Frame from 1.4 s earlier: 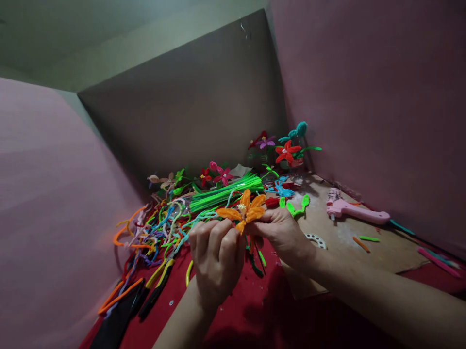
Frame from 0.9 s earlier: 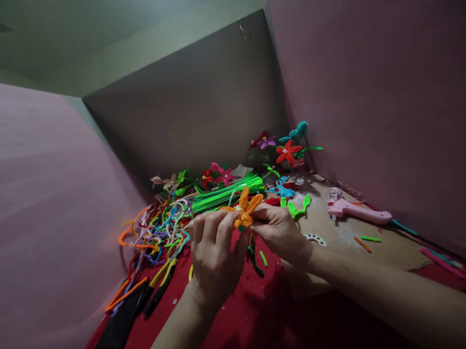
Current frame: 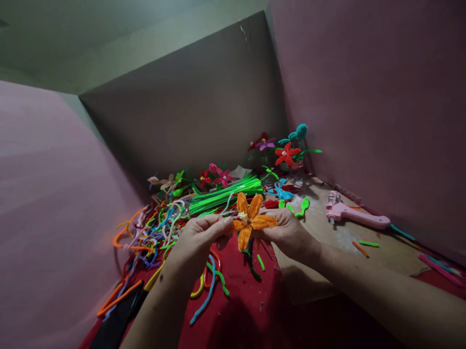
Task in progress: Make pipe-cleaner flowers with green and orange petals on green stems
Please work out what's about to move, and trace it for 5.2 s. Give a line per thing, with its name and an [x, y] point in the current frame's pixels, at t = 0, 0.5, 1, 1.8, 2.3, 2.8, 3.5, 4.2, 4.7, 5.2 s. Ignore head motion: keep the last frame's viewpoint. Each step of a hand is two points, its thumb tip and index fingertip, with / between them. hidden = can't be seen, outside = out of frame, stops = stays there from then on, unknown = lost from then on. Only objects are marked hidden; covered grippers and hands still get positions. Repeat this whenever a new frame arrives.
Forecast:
orange pipe-cleaner flower: [248, 222] [250, 233] [250, 235] [249, 245] [248, 246] [250, 232] [250, 224] [251, 218] [250, 230] [245, 230]
left hand: [233, 219]/[230, 240] [236, 220]/[243, 210] [234, 227]/[239, 217] [239, 235]/[246, 210] [246, 240]/[246, 214] [225, 243]/[232, 229] [254, 245]/[253, 261] [252, 233]/[247, 224] [253, 239]/[248, 237] [255, 242]/[250, 243]
right hand: [248, 231]/[259, 241] [253, 242]/[258, 246] [255, 245]/[264, 250] [255, 258]/[258, 256] [254, 256]/[265, 260] [251, 240]/[262, 250] [255, 231]/[254, 242] [251, 229]/[247, 232] [252, 246]/[247, 239] [253, 248]/[250, 230]

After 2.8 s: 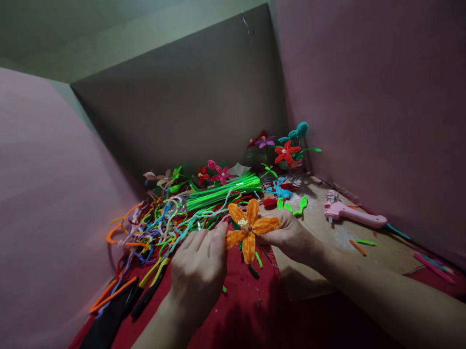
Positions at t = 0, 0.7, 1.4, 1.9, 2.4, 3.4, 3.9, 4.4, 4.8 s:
orange pipe-cleaner flower: [249, 230] [249, 221] [250, 215] [250, 228] [244, 227] [241, 226] [243, 229] stops
left hand: [223, 241]/[231, 226] [253, 242]/[252, 259] [251, 230]/[246, 222] [252, 236]/[247, 234] [254, 239]/[249, 241] [251, 235]/[247, 242] [253, 240]/[249, 237] [250, 238]/[254, 233] [251, 242]/[251, 229]
right hand: [251, 238]/[261, 247] [255, 228]/[253, 240] [251, 226]/[246, 229] [252, 243]/[247, 236] [252, 245]/[249, 227] [250, 228]/[250, 224] [251, 232]/[251, 226] [253, 237]/[250, 225] [252, 237]/[255, 229]

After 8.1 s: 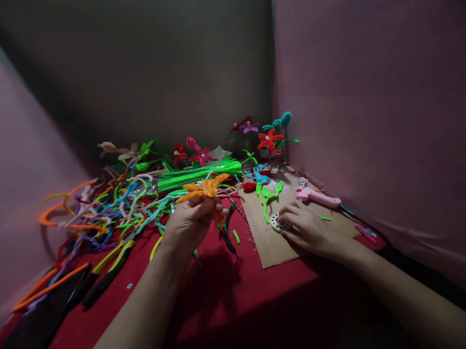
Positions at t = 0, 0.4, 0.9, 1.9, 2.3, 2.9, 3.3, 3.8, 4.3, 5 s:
orange pipe-cleaner flower: [205, 193] [208, 193] [223, 199] [231, 203] [235, 207] [240, 206] [244, 208] stops
small tape roll with white perforated core: [279, 223] [288, 217] [252, 213] [250, 222] [254, 228] hidden hidden hidden hidden hidden
left hand: [215, 202]/[214, 199] [217, 204]/[217, 204] [230, 210]/[230, 211] [237, 211]/[237, 210] [242, 214]/[243, 214] [244, 215]/[242, 219] [247, 218]/[244, 223] [245, 215]/[243, 223] [240, 214]/[242, 221] [242, 215]/[241, 227]
right hand: [283, 229]/[282, 229] [291, 223]/[292, 223] [257, 213]/[259, 212] [253, 222]/[238, 211] [242, 218]/[238, 213] [243, 214]/[238, 210] [244, 214]/[239, 213] [246, 217]/[240, 214] [242, 224]/[236, 220] [246, 215]/[241, 212]

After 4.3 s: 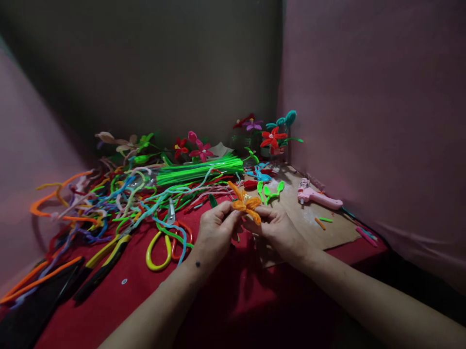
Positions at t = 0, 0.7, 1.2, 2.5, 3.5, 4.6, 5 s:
orange pipe-cleaner flower: [246, 207] [249, 207] [252, 210] [254, 200] [258, 200] stops
left hand: [243, 212]/[244, 219] [245, 213]/[243, 225] [250, 218]/[245, 231] [251, 219]/[252, 215] [250, 217]/[250, 219] [254, 218]/[253, 218] [254, 218]/[255, 219]
right hand: [245, 222]/[238, 218] [249, 213]/[244, 210] [254, 216]/[246, 219] [254, 208]/[249, 205] [261, 211]/[259, 197] [263, 211]/[263, 209] [264, 210]/[266, 215]

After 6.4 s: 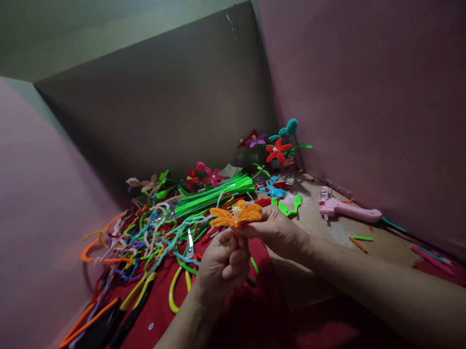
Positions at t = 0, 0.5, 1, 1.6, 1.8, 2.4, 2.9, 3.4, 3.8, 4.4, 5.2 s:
orange pipe-cleaner flower: [236, 215] [244, 212] [246, 214] [241, 215] [240, 216] [244, 215] [244, 213] [244, 214] [251, 212] [249, 207] [244, 221]
left hand: [239, 239]/[241, 247] [246, 231]/[247, 237] [243, 235]/[247, 246] [241, 232]/[243, 247] [238, 236]/[245, 246] [247, 238]/[247, 250] [243, 238]/[248, 250] [242, 235]/[244, 249] [247, 239]/[250, 243] [246, 242]/[250, 250] [242, 238]/[244, 249]
right hand: [242, 232]/[242, 235] [244, 223]/[240, 214] [245, 226]/[242, 232] [244, 232]/[238, 223] [244, 231]/[243, 232] [245, 228]/[240, 226] [247, 229]/[243, 231] [245, 236]/[244, 233] [249, 228]/[249, 230] [247, 226]/[244, 229] [243, 238]/[244, 238]

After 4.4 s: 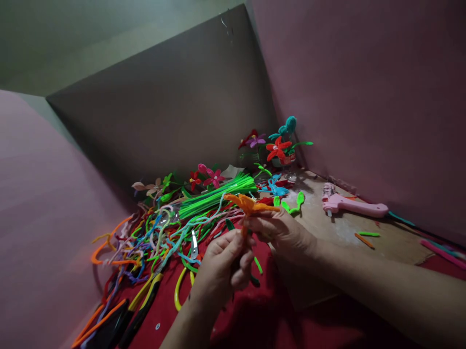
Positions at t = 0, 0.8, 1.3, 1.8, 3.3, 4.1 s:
orange pipe-cleaner flower: [249, 206] [244, 219] [244, 218] [252, 209] [249, 211] [248, 208]
left hand: [247, 241]/[252, 248] [243, 236]/[245, 247] [243, 246]/[247, 262] [246, 242]/[250, 241] [238, 238]/[241, 250] [242, 243]/[244, 254]
right hand: [247, 225]/[245, 228] [243, 236]/[243, 236] [245, 240]/[244, 242] [245, 222]/[244, 227] [244, 236]/[239, 236] [244, 234]/[234, 235]

